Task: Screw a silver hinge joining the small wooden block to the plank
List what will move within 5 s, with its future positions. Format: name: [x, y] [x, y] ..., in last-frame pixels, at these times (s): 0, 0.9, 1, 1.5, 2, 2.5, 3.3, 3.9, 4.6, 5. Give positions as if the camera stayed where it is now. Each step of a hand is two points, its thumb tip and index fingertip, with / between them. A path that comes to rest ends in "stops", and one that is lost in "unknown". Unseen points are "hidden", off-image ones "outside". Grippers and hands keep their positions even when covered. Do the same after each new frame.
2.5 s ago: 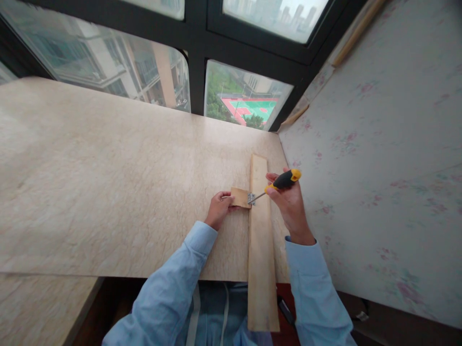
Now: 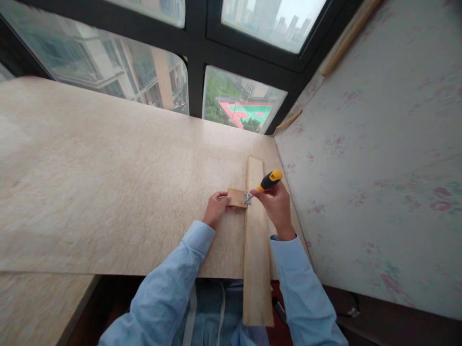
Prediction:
yellow and black screwdriver: [263, 185] [273, 184] [273, 184] [276, 190] [273, 185] [273, 185] [272, 182] [274, 186] [255, 192] [249, 195]
right hand: [252, 189]/[261, 186] [265, 188]/[270, 178] [265, 190]/[271, 179] [266, 190]/[276, 178] [263, 186]/[268, 184] [261, 186]/[273, 184] [262, 180]/[268, 179] [259, 185]/[272, 187] [250, 198]/[256, 199] [246, 202]/[248, 202]

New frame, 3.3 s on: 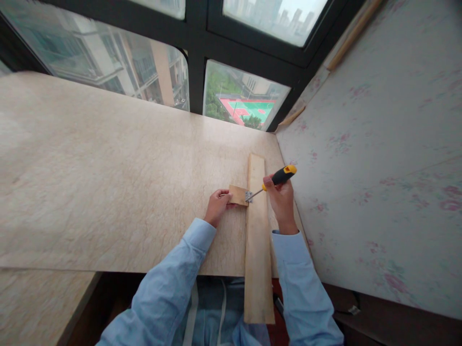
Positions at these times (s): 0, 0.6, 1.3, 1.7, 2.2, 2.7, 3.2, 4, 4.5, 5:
yellow and black screwdriver: [274, 180] [276, 184] [257, 190] [250, 193] [249, 193] [257, 189] [252, 185] [269, 183] [276, 171] [271, 172]
right hand: [264, 177]/[269, 177] [261, 182]/[274, 185] [252, 196]/[257, 197] [247, 200]/[249, 200] [248, 200]/[249, 200] [251, 195]/[253, 195] [248, 191]/[250, 191] [261, 180]/[263, 175] [269, 171]/[278, 167] [264, 173]/[273, 169]

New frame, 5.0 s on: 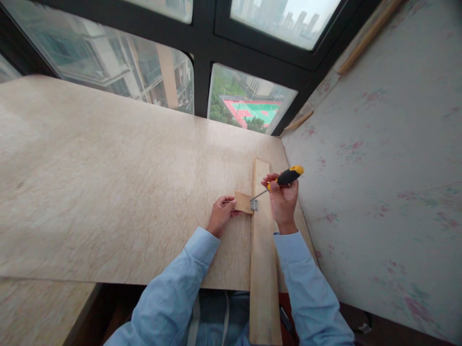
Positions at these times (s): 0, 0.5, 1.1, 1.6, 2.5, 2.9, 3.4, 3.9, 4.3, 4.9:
yellow and black screwdriver: [279, 181] [276, 180] [276, 181] [275, 185] [279, 187] [280, 187] [283, 192] [291, 184] [299, 202] [304, 240]
left hand: [236, 201]/[235, 200] [237, 201]/[235, 200] [237, 201]/[235, 199] [236, 201]/[235, 200] [236, 201]/[235, 200] [237, 200]/[235, 200] [237, 201]/[235, 200] [237, 200]/[235, 199] [238, 200]/[235, 199] [246, 200]/[243, 196]
right hand: [272, 182]/[281, 177] [267, 185]/[273, 174] [269, 184]/[274, 172] [260, 185]/[272, 182] [270, 185]/[276, 177] [269, 183]/[282, 182] [276, 193]/[282, 184] [281, 177]/[293, 179] [298, 186]/[302, 187] [299, 219]/[295, 219]

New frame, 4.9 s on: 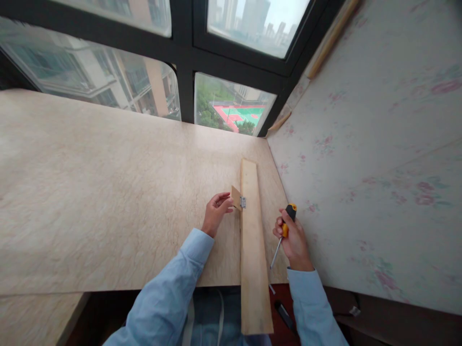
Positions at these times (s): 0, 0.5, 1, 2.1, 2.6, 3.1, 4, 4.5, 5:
yellow and black screwdriver: [285, 230] [291, 235] [290, 233] [274, 198] [271, 196] [273, 202] stops
small wooden block: [236, 198] [253, 202] stops
left hand: [233, 198]/[231, 195] [250, 218]/[256, 213] [254, 224]/[257, 221] [248, 235]/[253, 231] [247, 235]/[253, 230] [247, 235]/[252, 231] [250, 316]/[267, 308] unknown
right hand: [283, 212]/[281, 212] [290, 218]/[286, 216] [289, 216]/[285, 213] [271, 200]/[272, 191] [270, 201]/[271, 189] [259, 213]/[261, 203] [336, 261]/[326, 242] unknown

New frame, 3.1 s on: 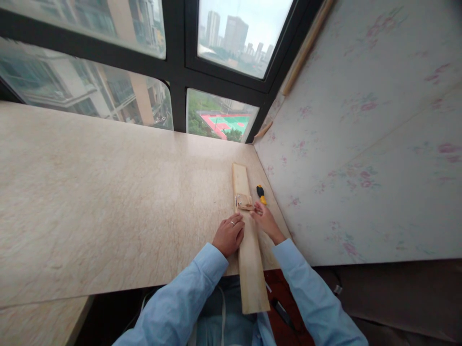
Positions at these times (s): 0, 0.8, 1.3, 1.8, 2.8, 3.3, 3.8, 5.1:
small wooden block: [244, 202] [244, 202] [244, 202] [244, 202] [244, 202] [244, 202] [240, 199] [254, 216]
left hand: [242, 230]/[246, 226] [249, 280]/[262, 271] unknown
right hand: [251, 211]/[253, 202] [306, 227]/[299, 216] unknown

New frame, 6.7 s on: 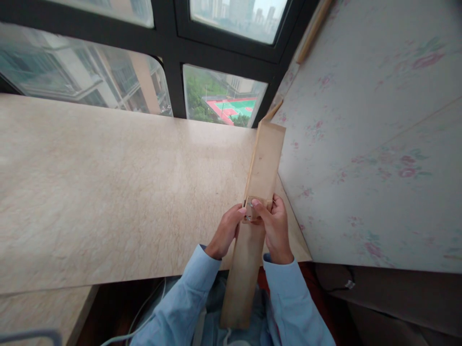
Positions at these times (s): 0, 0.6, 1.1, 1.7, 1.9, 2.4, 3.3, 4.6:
small wooden block: [258, 210] [257, 211] [255, 211] [246, 213] [231, 209] [227, 209] [229, 201] [254, 206]
left hand: [247, 211]/[255, 208] [247, 207]/[252, 213] [243, 206]/[250, 207] [233, 200]/[249, 209] [219, 198]/[244, 203] [212, 200]/[248, 203] [220, 202]/[222, 196] [247, 226]/[243, 212]
right hand: [255, 201]/[263, 191] [255, 203]/[262, 193] [264, 204]/[263, 194] [251, 213]/[270, 192] [244, 213]/[270, 193] [259, 208]/[259, 204] [262, 201]/[261, 198] [270, 197]/[258, 196]

